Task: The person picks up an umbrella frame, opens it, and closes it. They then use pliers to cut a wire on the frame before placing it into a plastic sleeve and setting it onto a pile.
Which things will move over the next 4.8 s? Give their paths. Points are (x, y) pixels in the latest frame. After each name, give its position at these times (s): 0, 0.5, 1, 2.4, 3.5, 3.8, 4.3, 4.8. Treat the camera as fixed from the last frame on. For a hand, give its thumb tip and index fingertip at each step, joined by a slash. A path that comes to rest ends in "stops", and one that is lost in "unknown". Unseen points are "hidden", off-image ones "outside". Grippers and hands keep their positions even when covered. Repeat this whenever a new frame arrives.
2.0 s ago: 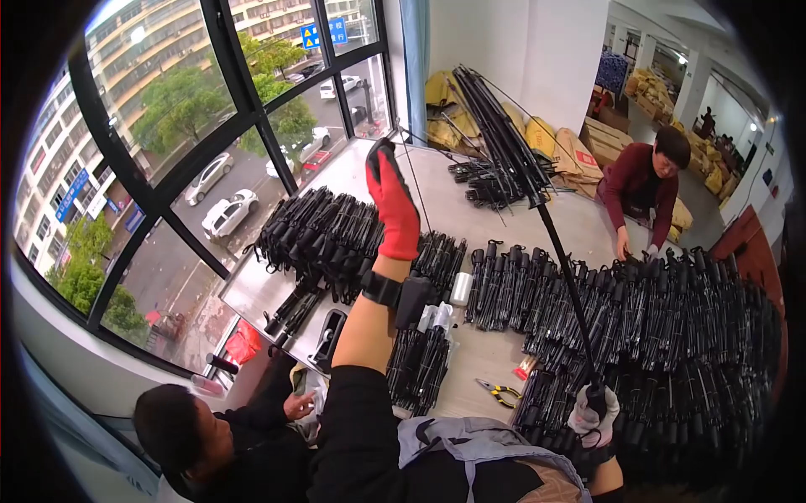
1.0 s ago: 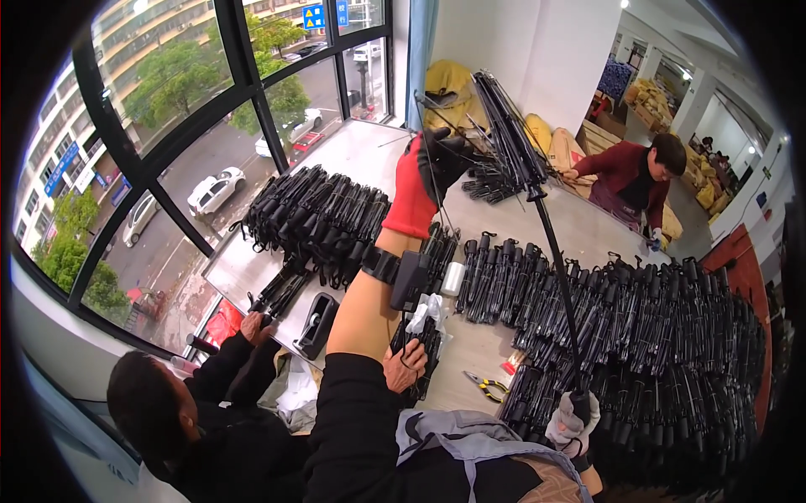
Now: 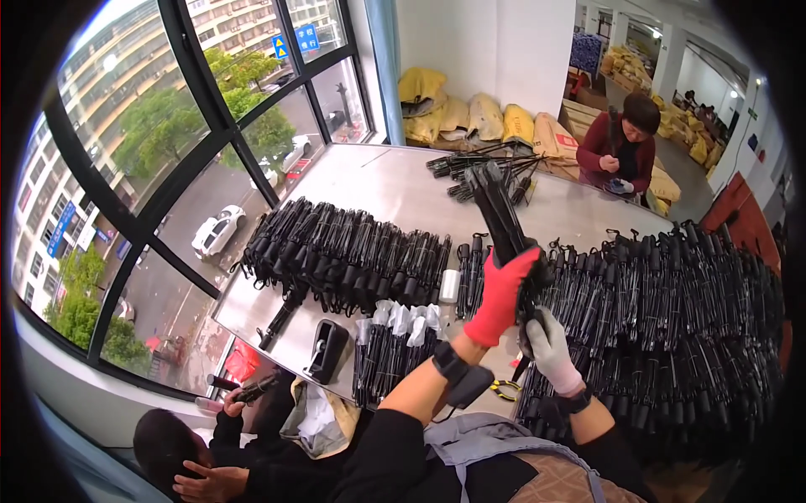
black folding umbrella frame: (511, 251) (492, 114) (509, 114) (503, 265) (476, 336) (445, 358) (434, 405) (463, 417)
yellow and black needle-nose pliers: (504, 389) (504, 389) (504, 389) (504, 389) (504, 389) (504, 389) (502, 362) (531, 361)
left hand: (535, 243)/(534, 241) (552, 225)/(543, 235) (564, 261)/(548, 255) (505, 230)/(516, 228) (490, 348)/(488, 327) (458, 352)/(462, 334) (454, 405)/(455, 392) (482, 426)/(480, 414)
right hand: (531, 317)/(522, 317) (525, 280)/(523, 264) (548, 300)/(537, 292) (544, 317)/(532, 310) (494, 325)/(501, 319) (500, 391)/(506, 370) (504, 377)/(501, 375) (553, 358)/(536, 347)

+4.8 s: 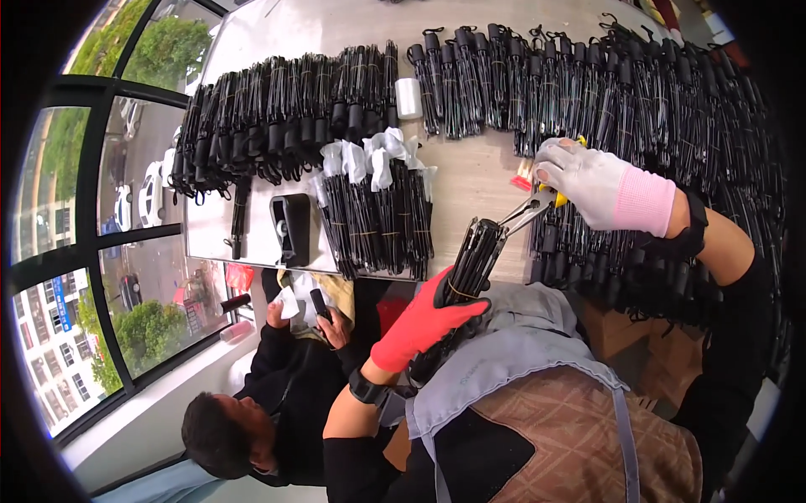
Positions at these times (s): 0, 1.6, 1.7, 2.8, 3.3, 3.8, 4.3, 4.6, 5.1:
black folding umbrella frame: (461, 292) (426, 231) (429, 232) (413, 228) (260, 227) (269, 211) (267, 221) stops
black folding umbrella frame: hidden hidden hidden hidden hidden hidden (468, 86) (462, 74) (458, 144)
yellow and black needle-nose pliers: (544, 199) (508, 273) (508, 279) (504, 255) (506, 229) (497, 227) stops
left hand: (489, 305)/(483, 282) (434, 216)/(435, 201) (436, 217)/(436, 203) (418, 211)/(414, 204) (262, 229)/(255, 224) (274, 208)/(259, 202) (453, 102)/(439, 62) (482, 60)/(474, 52) (490, 160)/(473, 121)
right hand: (576, 193)/(549, 176) (518, 294)/(515, 267) (516, 301)/(514, 273) (518, 274)/(518, 267) (502, 233)/(512, 228) (477, 118)/(486, 102) (503, 73)/(490, 76) (525, 145)/(517, 125) (479, 132)/(478, 121)

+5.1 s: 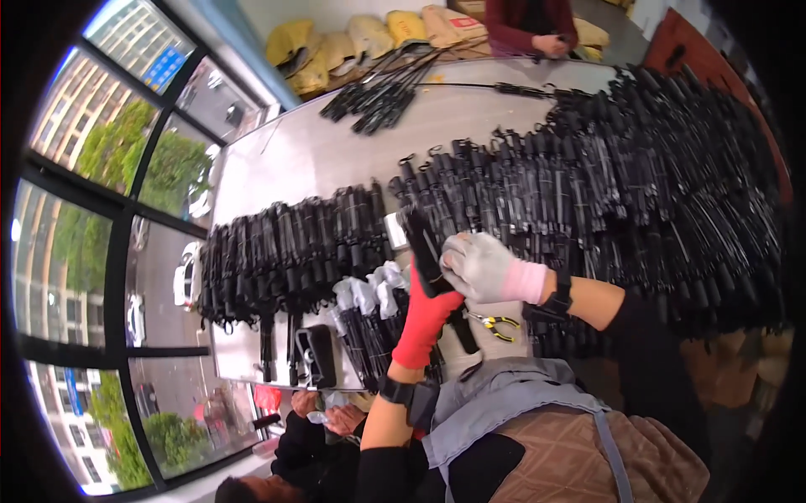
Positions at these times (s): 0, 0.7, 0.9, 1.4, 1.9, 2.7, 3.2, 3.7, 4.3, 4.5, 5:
black folding umbrella frame: (437, 279) (422, 299) (416, 264) (409, 233) (384, 150) (343, 165) (442, 208) (416, 179) (344, 134) (389, 186) (412, 227)
left hand: (464, 285)/(446, 255) (405, 291)/(435, 276) (402, 256)/(431, 241) (418, 223)/(431, 224) (417, 174)/(404, 173) (270, 248)/(281, 213) (381, 159)/(404, 162) (392, 191)/(412, 183) (452, 229)/(451, 230) (260, 259)/(283, 228) (329, 195)/(364, 170)
right hand: (450, 267)/(448, 259) (508, 279)/(488, 289) (472, 311)/(467, 297) (470, 285)/(459, 284) (449, 206)/(442, 183) (524, 275)/(514, 278) (531, 238)/(508, 249) (478, 225)/(466, 205) (495, 249)/(482, 241) (562, 298)/(541, 290) (529, 278)/(500, 272)

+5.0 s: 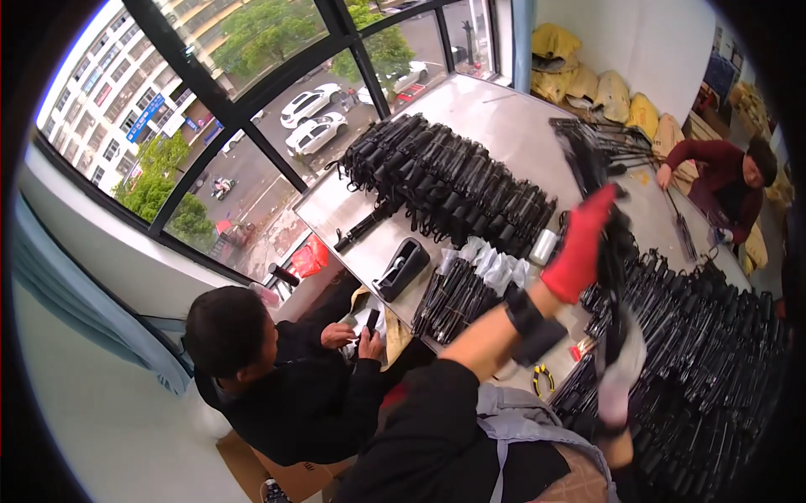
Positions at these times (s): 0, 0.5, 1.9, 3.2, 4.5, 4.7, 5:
black folding umbrella frame: (607, 239) (546, 272) (486, 352) (515, 383) (514, 332) stops
yellow and black needle-nose pliers: (540, 375) (540, 375) (551, 366) (596, 351) (548, 381) (539, 394) (535, 393)
left hand: (593, 172)/(611, 181) (549, 227)/(568, 230) (506, 352)/(511, 349) (526, 395)/(529, 387) (530, 325)/(532, 316) (529, 328)/(532, 319) (535, 329)/(529, 313)
right hand: (633, 337)/(614, 321) (623, 294)/(610, 283) (542, 374)/(547, 367) (609, 362)/(605, 345) (547, 394)/(552, 381) (534, 406)/(544, 392) (535, 408)/(546, 391)

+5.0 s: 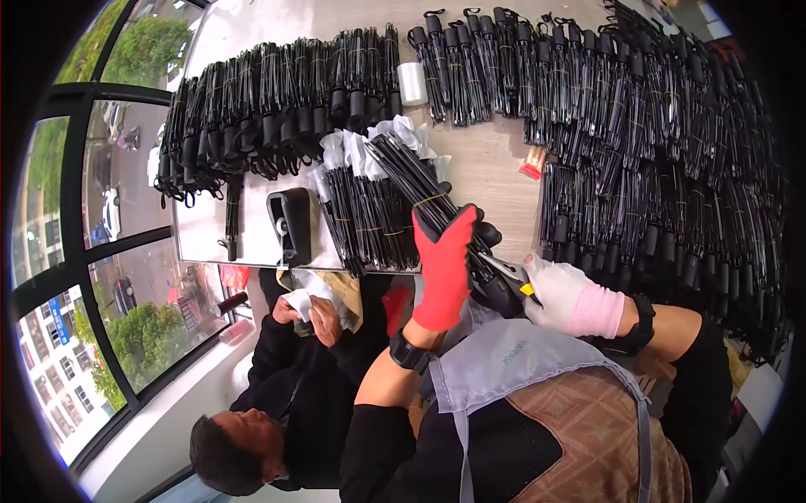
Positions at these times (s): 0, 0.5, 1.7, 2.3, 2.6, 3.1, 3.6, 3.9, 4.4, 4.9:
black folding umbrella frame: (446, 224) (321, 210) (255, 220) stops
black folding umbrella frame: hidden hidden (515, 106) (463, 117) (481, 160) (461, 184) (520, 155) (518, 105) (514, 35) hidden
yellow and black needle-nose pliers: (523, 283) (509, 200) (514, 207) stops
left hand: (471, 214)/(449, 191) (337, 204)/(330, 192) (513, 109)/(516, 72) (484, 125)/(481, 101) (513, 178)/(494, 141) (474, 189)/(467, 164) (531, 138)/(561, 127) (530, 87)/(558, 72) (532, 18)/(545, 14) (553, 6)/outside
right hand: (532, 300)/(533, 265) (507, 215)/(510, 210) (598, 100)/(580, 93) (516, 212)/(515, 185) (509, 156)/(510, 143) (538, 187)/(532, 192) (574, 227)/(531, 238) (573, 199)/(585, 169) (555, 143)/(538, 157) (542, 68)/(502, 51)

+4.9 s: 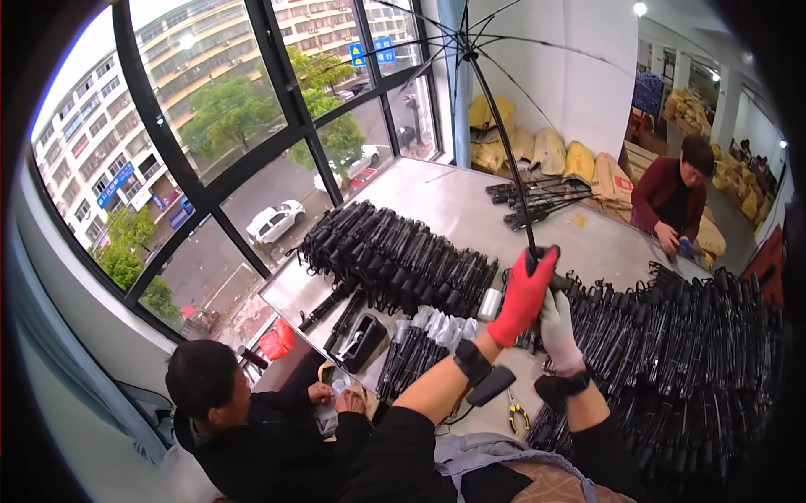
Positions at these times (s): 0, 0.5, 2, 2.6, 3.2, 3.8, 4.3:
black folding umbrella frame: (510, 157) (532, 223) (551, 211) (506, 278) (532, 301) (515, 343) (464, 371)
left hand: (555, 263)/(552, 255) (451, 204)/(470, 191) (576, 291)/(573, 290) (455, 187)/(491, 195) (527, 263)/(547, 269) (520, 353)/(523, 333) (475, 353)/(479, 358)
right hand: (545, 291)/(534, 282) (586, 358)/(573, 363) (562, 349)/(569, 330) (570, 418)/(557, 418) (576, 343)/(567, 331) (540, 341)/(552, 312) (521, 398)/(531, 392)

